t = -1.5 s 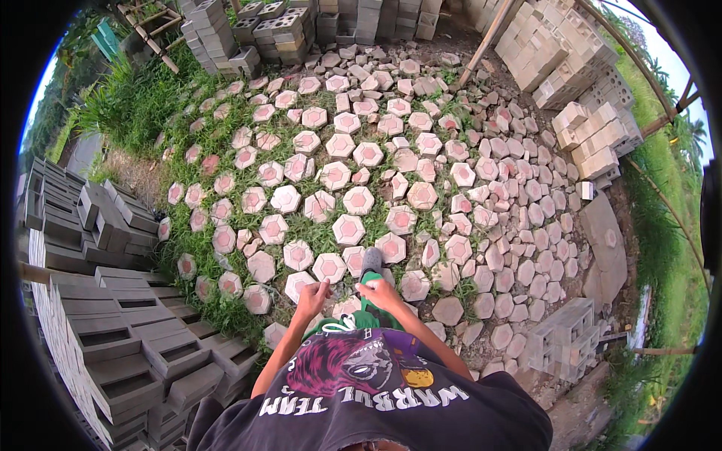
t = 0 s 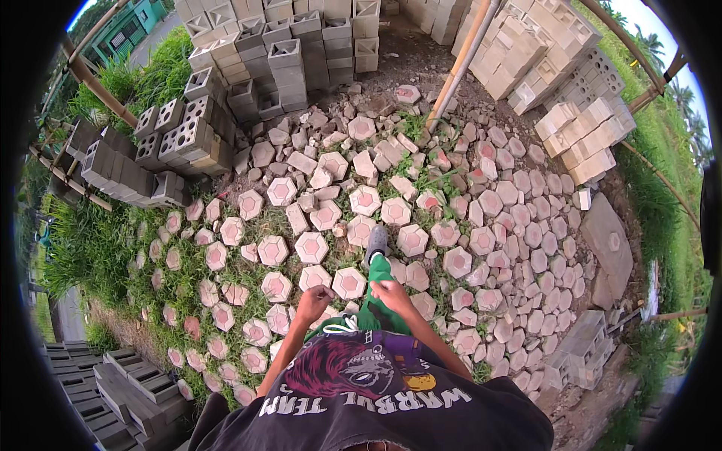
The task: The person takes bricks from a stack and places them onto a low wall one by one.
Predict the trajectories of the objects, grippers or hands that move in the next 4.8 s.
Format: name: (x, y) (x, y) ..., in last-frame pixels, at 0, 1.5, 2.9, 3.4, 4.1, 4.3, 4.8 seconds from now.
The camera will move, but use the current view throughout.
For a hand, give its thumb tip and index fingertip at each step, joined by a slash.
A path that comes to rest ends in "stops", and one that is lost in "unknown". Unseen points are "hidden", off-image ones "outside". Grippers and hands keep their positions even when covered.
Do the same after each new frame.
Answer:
gray concrete block with star pattern: (336, 28) (336, 28) (337, 28) (341, 32) (361, 33) (364, 35) (366, 62)
left hand: (328, 297)/(331, 297) (320, 133)/(322, 132) (348, 30)/(343, 48) (345, 34)/(339, 50) (366, 59)/(362, 54) (369, 60)/(365, 58) (377, 86)/(374, 83)
right hand: (373, 284)/(377, 294) (404, 67)/(407, 70) (344, 29)/(345, 35) (355, 35)/(354, 40) (368, 26)/(368, 32) (351, 18)/(358, 31) (336, 70)/(344, 77)

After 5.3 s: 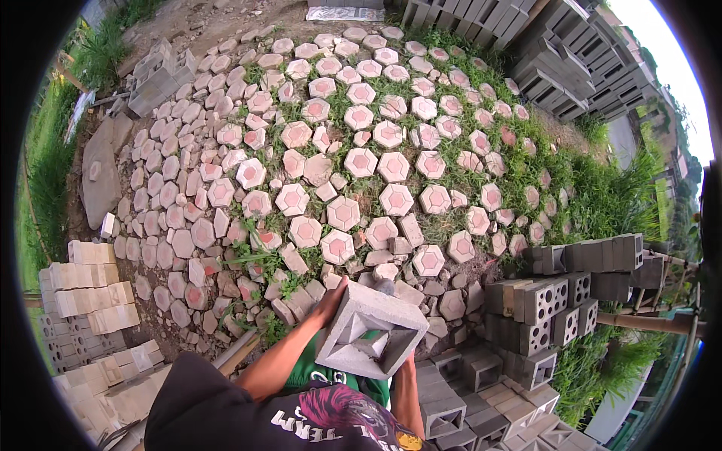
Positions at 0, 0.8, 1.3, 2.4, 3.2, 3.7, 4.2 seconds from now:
gray concrete block with star pattern: (371, 333) (450, 178) (434, 81) outside outside outside outside
left hand: (344, 278)/(356, 295) (412, 132)/(425, 152) (393, 62)/(411, 74) outside unknown
right hand: (412, 326)/(397, 322) (467, 194)/(454, 192) (459, 99)/(443, 104) (439, 12)/(431, 13) outside outside outside

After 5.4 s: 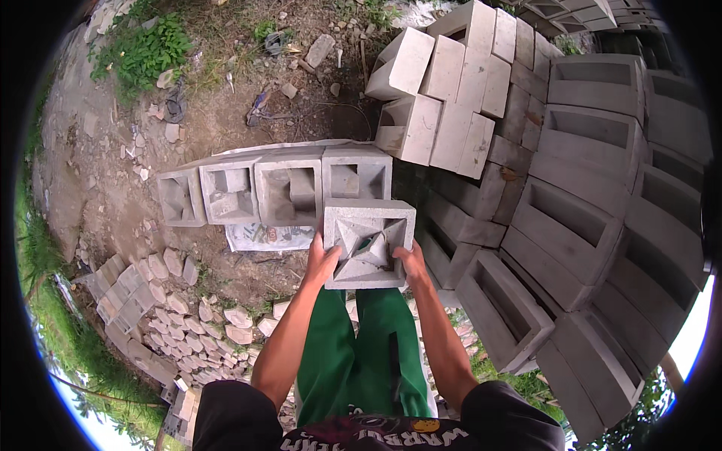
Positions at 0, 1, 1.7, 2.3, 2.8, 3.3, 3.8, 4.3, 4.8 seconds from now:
gray concrete block with star pattern: (368, 242) (359, 202) (359, 201) (354, 199) (349, 194) (359, 191) stops
left hand: (337, 249)/(333, 225) (330, 207)/(324, 189) (331, 202)/(323, 185) (326, 202)/(312, 180) (326, 219)/(305, 204) (340, 312)/(336, 305) (335, 352)/(317, 339) (367, 374)/(356, 370) (373, 413)/(373, 410)
right hand: (396, 255)/(398, 233) (387, 213)/(391, 193) (387, 208)/(390, 187) (382, 205)/(391, 182) (368, 230)/(384, 217) (351, 316)/(357, 322) (350, 359)/(342, 360) (358, 376)/(347, 373) (375, 412)/(373, 409)

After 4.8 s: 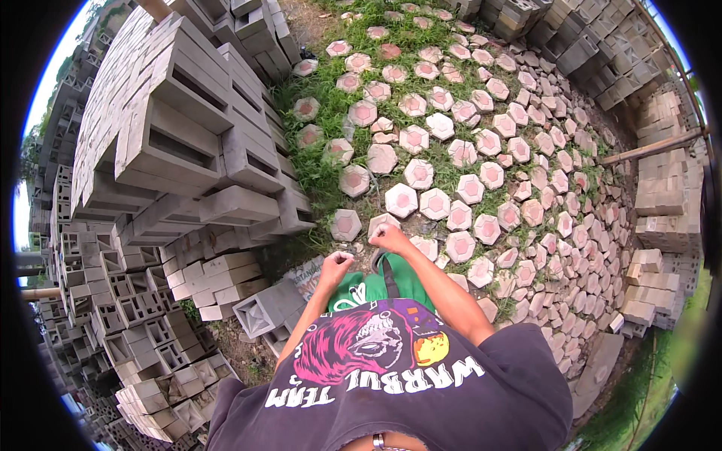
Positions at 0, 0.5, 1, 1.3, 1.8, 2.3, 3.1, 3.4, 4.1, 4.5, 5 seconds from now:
left hand: (351, 260)/(349, 260) (412, 205)/(400, 204) (494, 123)/(482, 130) (504, 111)/(498, 122) (537, 88)/(535, 99) (577, 87)/(571, 95) (605, 94)/(597, 95) (605, 93)/(600, 97) (615, 87)/(613, 90) (616, 76)/(615, 80) (604, 69)/(601, 72)
right hand: (370, 242)/(375, 241) (438, 217)/(444, 226) (499, 160)/(494, 170) (508, 143)/(505, 149) (550, 118)/(551, 125) (581, 118)/(577, 124) (606, 119)/(605, 126) (616, 119)/(615, 124) (622, 122)/(620, 123) (632, 121)/(632, 123) (629, 100)/(629, 104)

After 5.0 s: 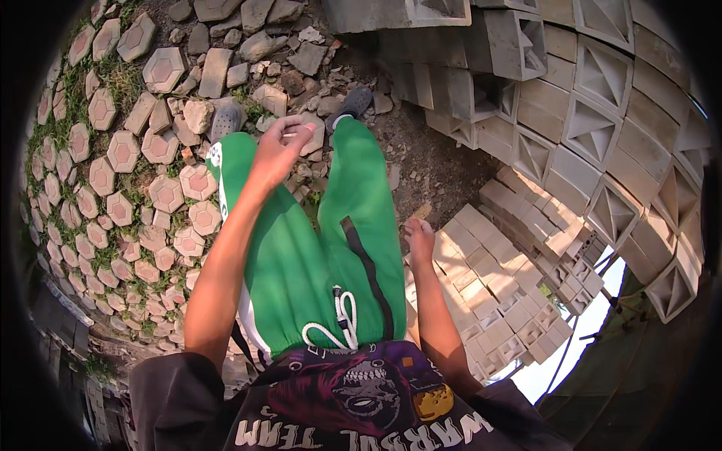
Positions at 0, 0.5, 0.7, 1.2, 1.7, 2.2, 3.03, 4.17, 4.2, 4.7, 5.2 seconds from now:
gray concrete block with pyramid pattern: (434, 10) outside outside outside (413, 135) (458, 139) (490, 100) stops
gray concrete block with square wedge pattern: (517, 45) (517, 45) (517, 45) (517, 45) (517, 45) (517, 45) (517, 45) (476, 113) (466, 125) (381, 179) (287, 187)
left hand: (310, 126)/(305, 121) outside outside (376, 4)/(371, 6) (399, 144)/(383, 134) (445, 153)/(433, 145) (485, 111)/(469, 96) (463, 150)/(429, 121) (456, 160)/(421, 130) (371, 208)/(327, 186) (219, 234)/(229, 223)
right hand: (411, 219)/(407, 220) (450, 46)/(441, 50) (443, 13)/(450, 16) (435, 15)/(440, 12) (442, 151)/(445, 144) (486, 154)/(491, 145) (513, 105)/(518, 101) (526, 124)/(494, 126) (508, 124)/(475, 131) (405, 146)/(384, 158) (316, 97)/(309, 114)

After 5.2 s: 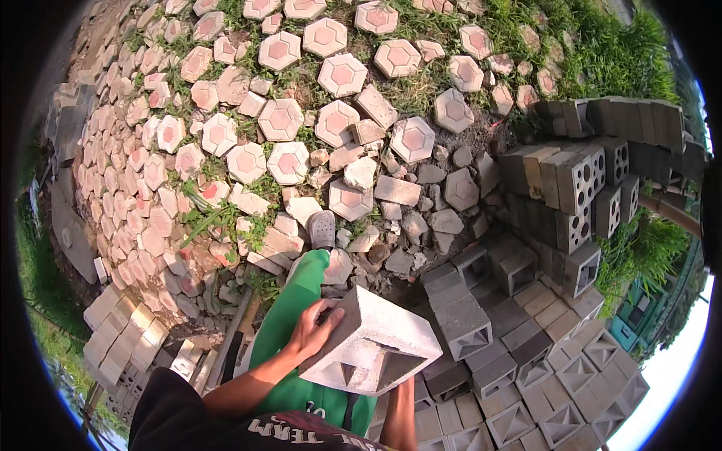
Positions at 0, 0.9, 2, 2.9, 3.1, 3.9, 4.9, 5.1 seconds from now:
gray concrete block with square wedge pattern: (370, 344) (446, 91) outside hidden hidden hidden hidden hidden
left hand: (341, 313)/(339, 308) (316, 57)/(357, 75) unknown
right hand: (415, 330)/(395, 319) (494, 44)/(457, 47) unknown

